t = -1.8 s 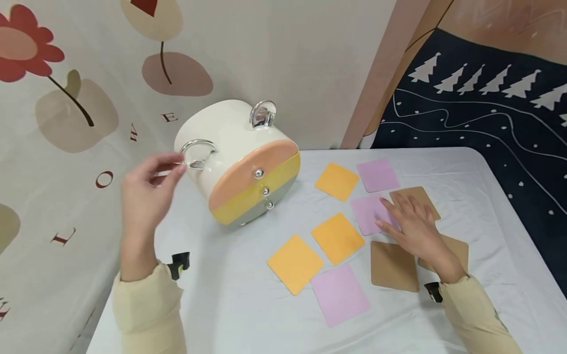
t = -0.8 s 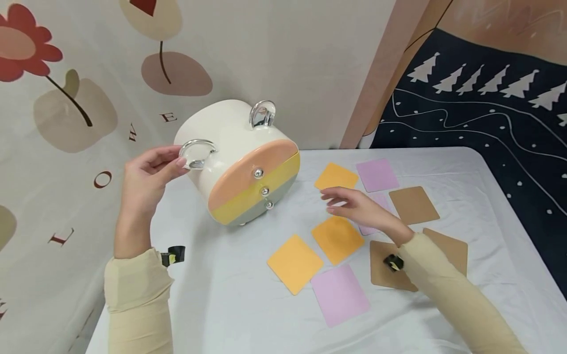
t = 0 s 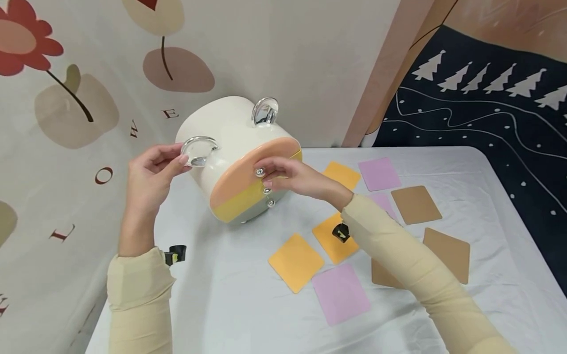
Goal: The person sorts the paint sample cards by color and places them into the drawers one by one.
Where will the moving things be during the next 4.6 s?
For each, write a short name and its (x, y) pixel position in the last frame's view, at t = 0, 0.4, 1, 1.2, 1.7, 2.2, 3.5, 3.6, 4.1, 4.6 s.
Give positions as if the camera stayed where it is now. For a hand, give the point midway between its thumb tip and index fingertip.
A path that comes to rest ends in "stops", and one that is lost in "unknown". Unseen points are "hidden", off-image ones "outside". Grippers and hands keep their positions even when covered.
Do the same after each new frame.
peach drawer: (254, 170) (260, 180) (276, 200) stops
brown paint sample card: (416, 205) (416, 205) (416, 205) (416, 205) (416, 205) (416, 205) (415, 205) (416, 204) (412, 151) (331, 147)
right hand: (252, 178) (263, 186) (293, 222) (297, 227) (349, 196) (411, 189) (428, 207) (431, 204) (428, 150) (346, 143)

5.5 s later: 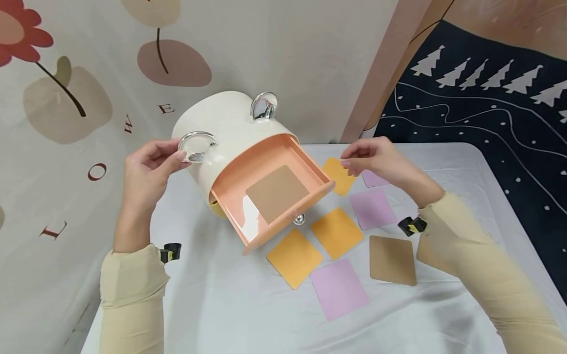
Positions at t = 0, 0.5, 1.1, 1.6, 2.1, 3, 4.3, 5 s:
brown paint sample card: (431, 255) (431, 255) (431, 255) (442, 248) (441, 249) (441, 249) (434, 186) (342, 140)
right hand: (335, 162) (409, 196) (436, 234) (436, 241) (434, 244) (434, 246) (447, 180) (356, 128)

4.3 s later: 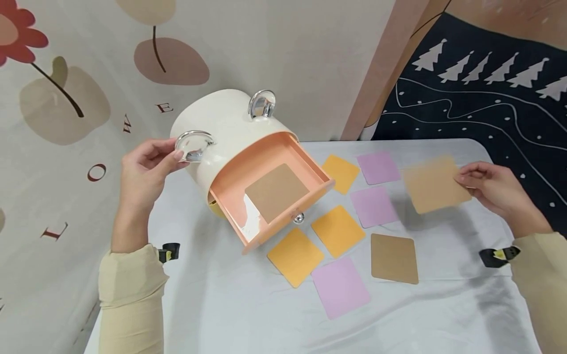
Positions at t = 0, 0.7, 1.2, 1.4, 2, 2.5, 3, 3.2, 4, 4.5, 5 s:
brown paint sample card: (436, 184) (341, 139) (303, 167) (300, 170) (284, 187) stops
brown paint sample card: (394, 259) (394, 259) (394, 259) (394, 259) (394, 259) (394, 259) (393, 258) (394, 258) (394, 262) (397, 261) (412, 215)
right hand: (450, 178) (356, 126) (311, 150) (309, 157) (321, 170) (376, 211) (385, 244) (383, 246) (387, 251) (393, 240) (417, 199)

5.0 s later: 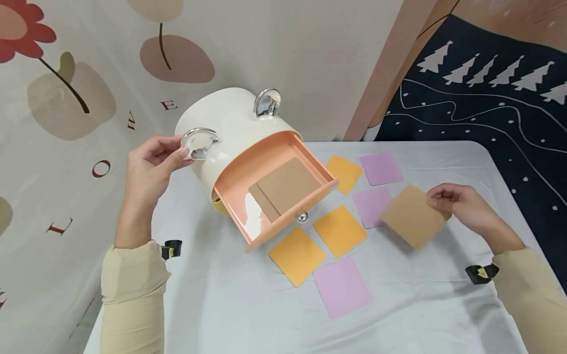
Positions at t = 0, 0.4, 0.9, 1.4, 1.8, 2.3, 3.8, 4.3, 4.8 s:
peach drawer: (281, 197) (281, 197) (281, 197) (281, 197) (281, 197) (281, 197) (257, 164) stops
yellow drawer: (220, 206) (220, 206) (220, 206) (220, 206) (220, 206) (220, 206) (220, 206) (261, 185) (262, 186)
brown paint sample card: (415, 216) (399, 169) (342, 138) (301, 174) (287, 188) (287, 188) hidden hidden hidden
right hand: (421, 200) (413, 160) (358, 127) (311, 161) (318, 167) (333, 201) (266, 166) (266, 186) (266, 190)

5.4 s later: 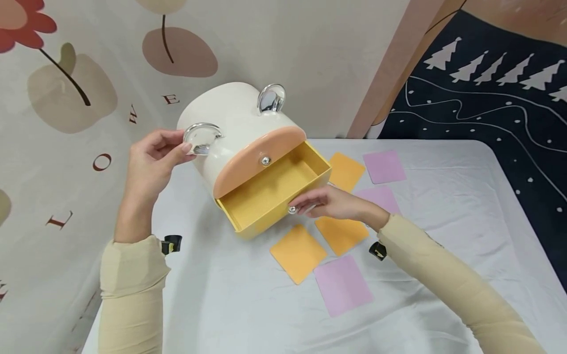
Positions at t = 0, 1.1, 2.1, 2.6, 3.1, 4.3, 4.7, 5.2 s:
yellow drawer: (278, 195) (286, 204) stops
pink-lilac paint sample card: (379, 201) (379, 201) (379, 201) (379, 201) (379, 205) (380, 209) (392, 180) (355, 150)
right hand: (290, 211) (306, 231) (376, 182) (382, 191) (380, 197) (391, 194) (406, 163) (368, 126)

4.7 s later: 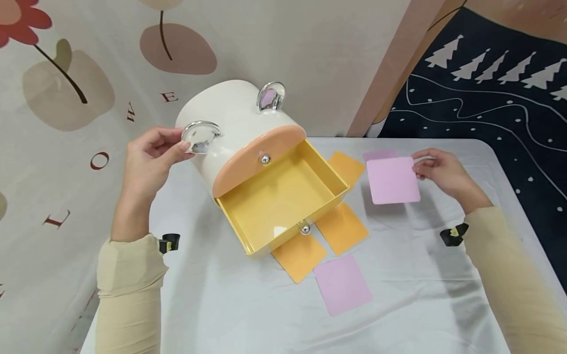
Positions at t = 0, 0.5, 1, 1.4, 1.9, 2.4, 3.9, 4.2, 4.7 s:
pink-lilac paint sample card: (392, 180) (356, 150) (309, 182) (309, 187) (298, 197) stops
pink-lilac paint sample card: (343, 284) (343, 284) (343, 284) (343, 284) (343, 284) (343, 284) (343, 286) (343, 289) (371, 241)
right hand: (407, 162) (368, 125) (313, 153) (313, 160) (351, 195) (344, 257) (345, 269) (348, 266) (383, 216)

